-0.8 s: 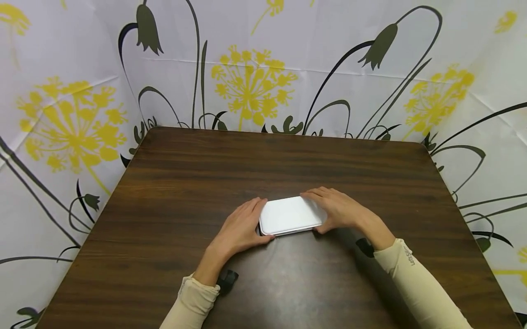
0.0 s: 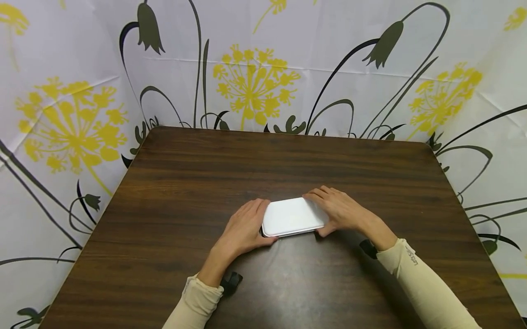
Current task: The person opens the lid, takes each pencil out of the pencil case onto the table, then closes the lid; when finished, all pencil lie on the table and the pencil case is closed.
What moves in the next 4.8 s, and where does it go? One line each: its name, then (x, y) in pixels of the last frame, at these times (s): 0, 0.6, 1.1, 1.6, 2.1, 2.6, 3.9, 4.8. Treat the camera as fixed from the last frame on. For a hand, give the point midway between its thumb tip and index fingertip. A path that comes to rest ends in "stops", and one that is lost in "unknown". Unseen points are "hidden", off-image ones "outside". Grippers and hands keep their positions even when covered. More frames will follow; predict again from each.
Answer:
white pencil case lid: (295, 215) (295, 215) (297, 208) (294, 186) stops
right hand: (298, 212) (299, 212) (301, 208) (301, 175) (296, 166) (301, 200) (301, 206) (304, 205)

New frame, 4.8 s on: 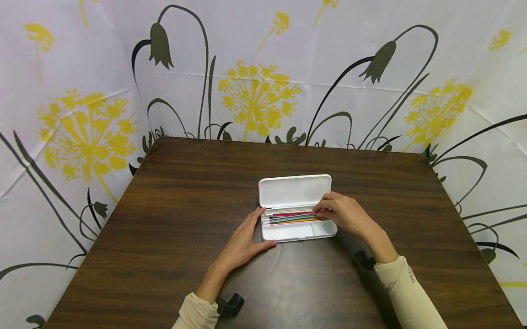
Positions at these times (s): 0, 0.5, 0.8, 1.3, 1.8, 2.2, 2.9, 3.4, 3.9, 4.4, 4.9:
red pencil: (295, 213) (333, 212) (358, 213) (373, 208) (370, 217) (369, 218) (372, 221) stops
right hand: (305, 213) (340, 214) (366, 219) (381, 217) (375, 225) (373, 227) (365, 219) (301, 215) (294, 217) stops

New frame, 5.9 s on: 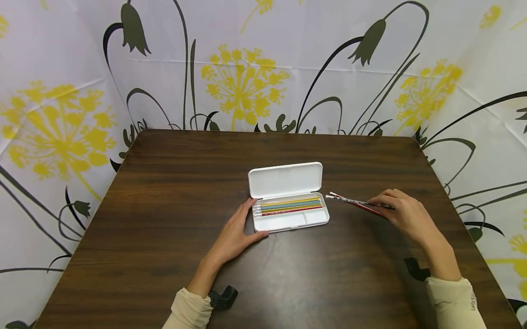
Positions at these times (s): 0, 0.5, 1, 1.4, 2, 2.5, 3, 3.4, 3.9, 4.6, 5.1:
black and white patterned pencil: (358, 202) (362, 205) (361, 213) stops
teal pencil: (288, 206) (288, 206) (288, 206) (288, 206) (288, 206) (288, 206) (288, 206) (286, 206) (286, 206) (302, 200) (359, 202)
right hand: (360, 207) (365, 209) (359, 216) (359, 216) (316, 199) (288, 203) (293, 204) (293, 204) (294, 204) (314, 202) (369, 212)

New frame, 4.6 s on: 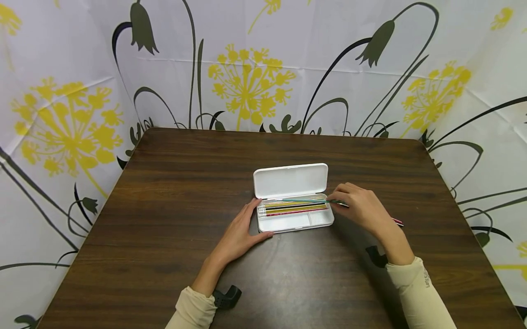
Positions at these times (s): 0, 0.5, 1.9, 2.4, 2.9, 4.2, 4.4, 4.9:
teal pencil: (307, 201) (365, 204) (367, 218) stops
right hand: (319, 203) (374, 214) (371, 222) (321, 199) (290, 199) (291, 204) stops

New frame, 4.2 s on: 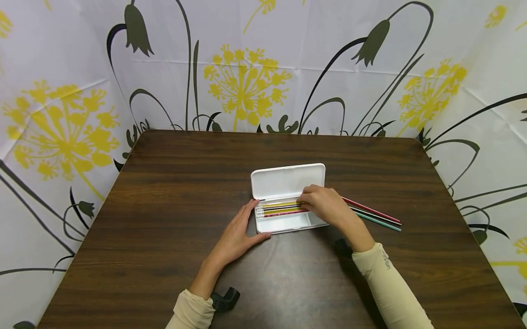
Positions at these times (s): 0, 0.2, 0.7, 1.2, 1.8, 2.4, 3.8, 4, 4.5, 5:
yellow pencil: (290, 204) (288, 204) (290, 202) (338, 200) (375, 196) (367, 200) stops
right hand: (289, 204) (288, 204) (291, 204) (336, 202) (378, 204) (365, 205) (291, 205) stops

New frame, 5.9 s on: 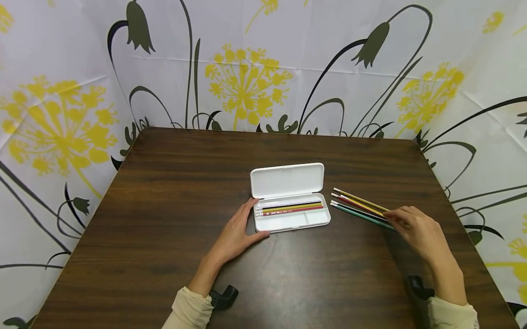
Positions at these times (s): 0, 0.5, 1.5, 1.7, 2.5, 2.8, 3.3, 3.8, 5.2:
black pencil: (290, 206) (290, 206) (290, 206) (290, 206) (287, 206) (287, 205) (288, 205) (289, 202) (364, 208)
right hand: (374, 219) (370, 212) (346, 203) (318, 201) (292, 204) (292, 205) (291, 205) (296, 202) (367, 214)

